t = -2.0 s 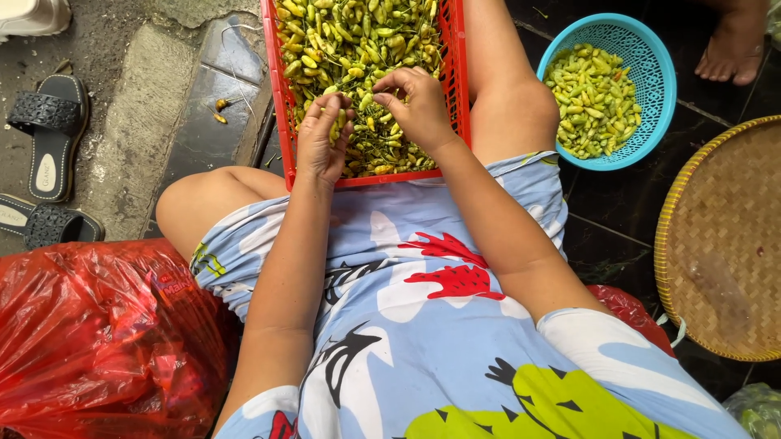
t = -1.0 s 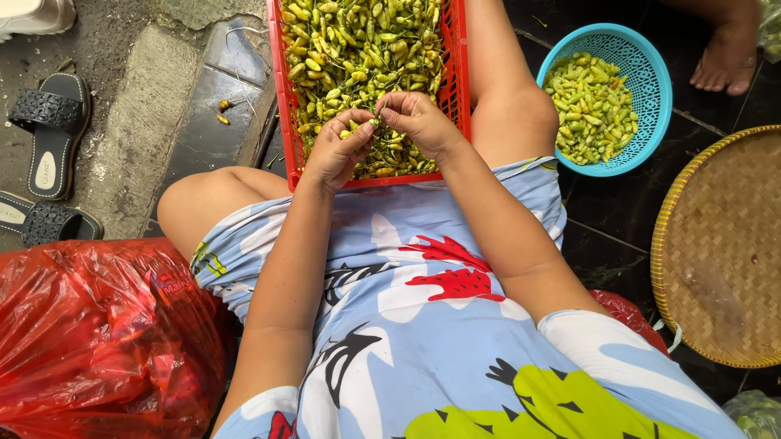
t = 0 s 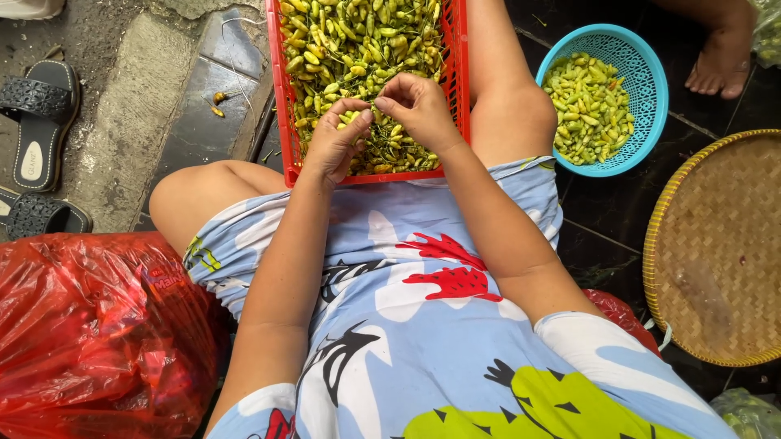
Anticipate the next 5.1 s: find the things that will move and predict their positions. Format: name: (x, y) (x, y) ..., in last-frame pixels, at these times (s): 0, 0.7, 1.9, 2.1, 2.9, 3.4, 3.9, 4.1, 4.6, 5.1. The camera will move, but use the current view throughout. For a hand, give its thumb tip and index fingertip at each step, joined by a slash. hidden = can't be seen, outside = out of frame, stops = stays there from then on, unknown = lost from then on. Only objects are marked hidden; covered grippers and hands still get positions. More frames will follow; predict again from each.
handful of green chili peppers: (348, 123) (322, 120) (343, 128) (341, 128) (308, 120) (308, 119) (321, 123) (327, 128) (348, 129) (328, 123)
left hand: (371, 113)/(363, 109) (318, 94)/(322, 82) (360, 107)/(354, 102) (358, 112)/(353, 109) (302, 93)/(299, 91) (301, 96)/(294, 90) (317, 92)/(312, 92) (328, 96)/(327, 92) (371, 118)/(369, 113) (321, 96)/(323, 92)
right hand: (375, 101)/(382, 103) (360, 128)/(359, 124) (366, 106)/(373, 101) (360, 107)/(364, 104) (383, 155)/(365, 136) (422, 113)/(411, 99) (390, 133)/(391, 122) (397, 123)/(392, 112) (373, 105)/(374, 112) (372, 82)/(368, 70)

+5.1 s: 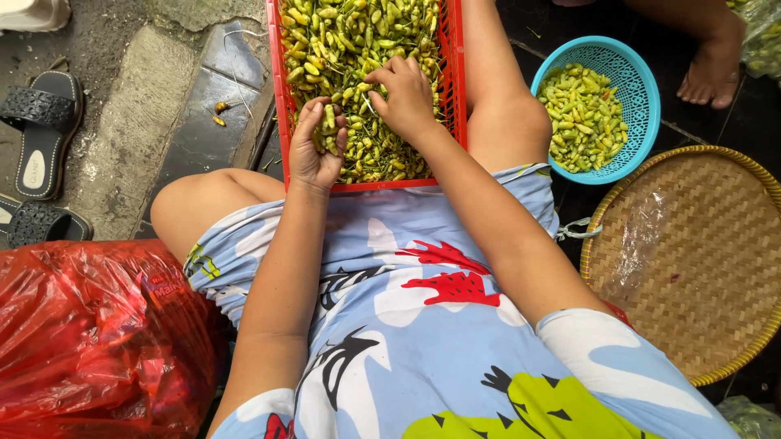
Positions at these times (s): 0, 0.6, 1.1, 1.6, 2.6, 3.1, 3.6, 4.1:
handful of green chili peppers: (327, 132) (334, 137) (333, 129) (327, 132) (326, 133) (339, 128) (343, 135) (332, 133)
left hand: (321, 106)/(322, 102) (346, 112)/(340, 109) (356, 117)/(348, 115) (326, 108)/(323, 94) (311, 100)/(321, 106) (363, 117)/(357, 112) (358, 116)/(354, 110) (330, 106)/(329, 98)
right hand: (371, 92)/(367, 81) (344, 115)/(346, 105) (364, 106)/(371, 113) (366, 125)/(369, 112) (362, 146)/(370, 132) (361, 110)/(369, 109) (384, 89)/(386, 94) (398, 119)/(396, 107)

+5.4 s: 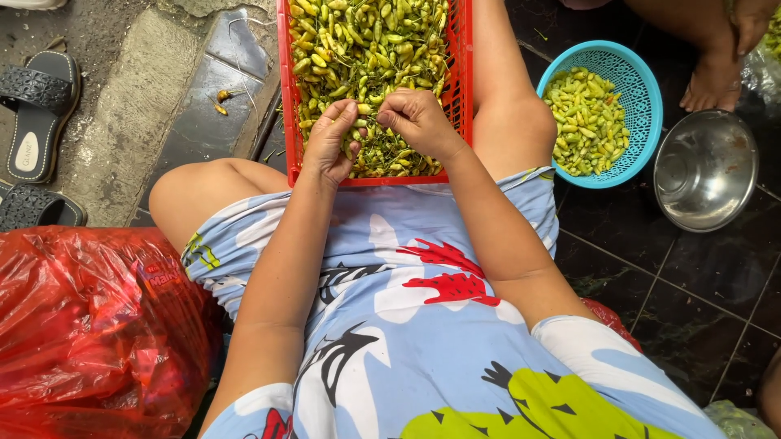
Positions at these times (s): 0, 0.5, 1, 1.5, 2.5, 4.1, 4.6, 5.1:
left hand: (352, 104)/(355, 102) (336, 99)/(338, 100) (355, 107)/(353, 101) (353, 106)/(358, 105) (414, 114)/(423, 100) (637, 149)/(641, 125) (327, 106)/(328, 98) (309, 110)/(315, 99)
right hand: (373, 108)/(381, 125) (410, 110)/(413, 107) (396, 95)/(395, 93) (369, 116)/(373, 128) (396, 98)/(378, 100) (618, 68)/(625, 61) (348, 45)/(343, 30) (356, 120)/(333, 98)

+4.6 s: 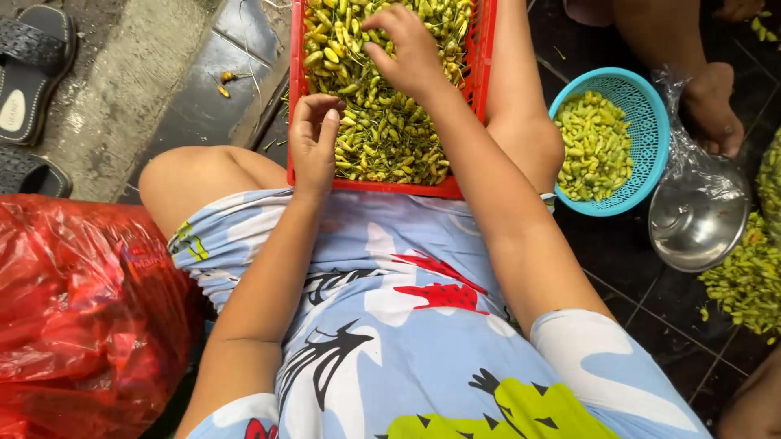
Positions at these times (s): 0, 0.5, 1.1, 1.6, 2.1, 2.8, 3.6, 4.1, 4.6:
left hand: (333, 110)/(335, 101) (313, 112)/(321, 101) (301, 120)/(312, 106) (311, 123)/(321, 110) (392, 124)/(390, 116) (393, 135)/(398, 124) (394, 141)/(392, 137) (382, 132)/(382, 130) (390, 137)/(389, 131)
right hand: (362, 45)/(358, 28) (361, 122)/(340, 96) (314, 82)/(318, 38) (402, 154)/(385, 135) (420, 133)/(416, 118) (414, 134)/(416, 136) (401, 143)/(401, 147) (389, 150)/(394, 135) (397, 128)/(402, 136)

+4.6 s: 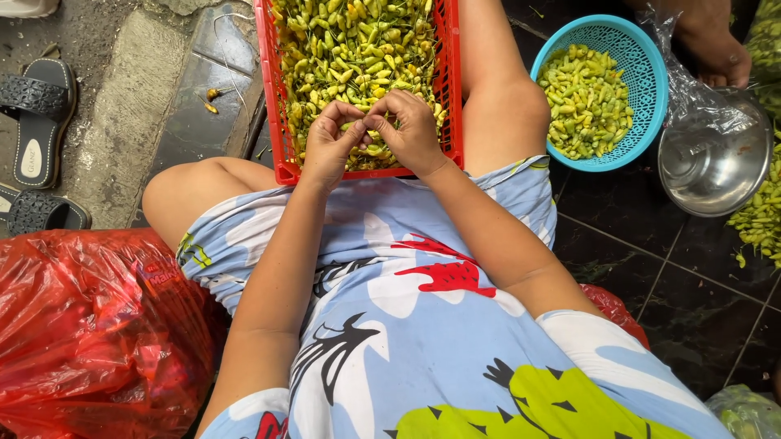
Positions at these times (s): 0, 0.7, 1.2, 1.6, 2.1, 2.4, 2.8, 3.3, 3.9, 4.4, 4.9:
left hand: (364, 122)/(363, 117) (362, 117)/(352, 106) (355, 114)/(352, 110) (334, 103)/(336, 100) (375, 124)/(368, 115) (347, 109)/(347, 100) (358, 113)/(354, 104) (370, 120)/(367, 116) (359, 115)/(360, 107) (355, 115)/(351, 103) (344, 110)/(338, 104)
right hand: (364, 110)/(371, 118) (377, 126)/(375, 116) (360, 128)/(372, 126) (371, 137)/(370, 126) (364, 104)/(370, 112) (383, 121)/(394, 99) (389, 123)/(391, 110) (372, 112)/(374, 118) (362, 118)/(368, 116) (376, 102)/(381, 99) (381, 119)/(387, 111)

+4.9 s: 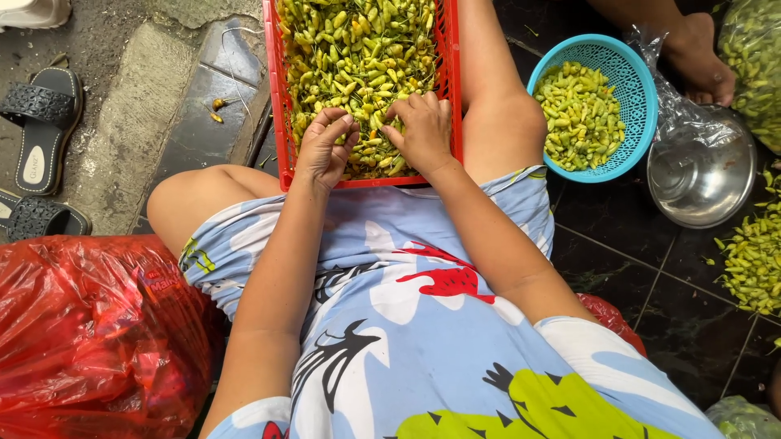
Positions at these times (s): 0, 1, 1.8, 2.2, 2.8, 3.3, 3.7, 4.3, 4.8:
left hand: (349, 120)/(344, 114) (354, 121)/(352, 113) (356, 116)/(356, 118) (334, 108)/(337, 112) (358, 117)/(355, 114) (322, 104)/(326, 112) (365, 122)/(362, 119) (350, 114)/(355, 111) (350, 109)/(356, 112)
right hand: (385, 129)/(391, 122) (378, 113)/(378, 108) (362, 127)/(369, 131) (376, 132)/(372, 126) (362, 118)/(370, 122) (369, 165)/(368, 150) (370, 109)/(376, 114) (403, 116)/(401, 101) (391, 132)/(393, 125)

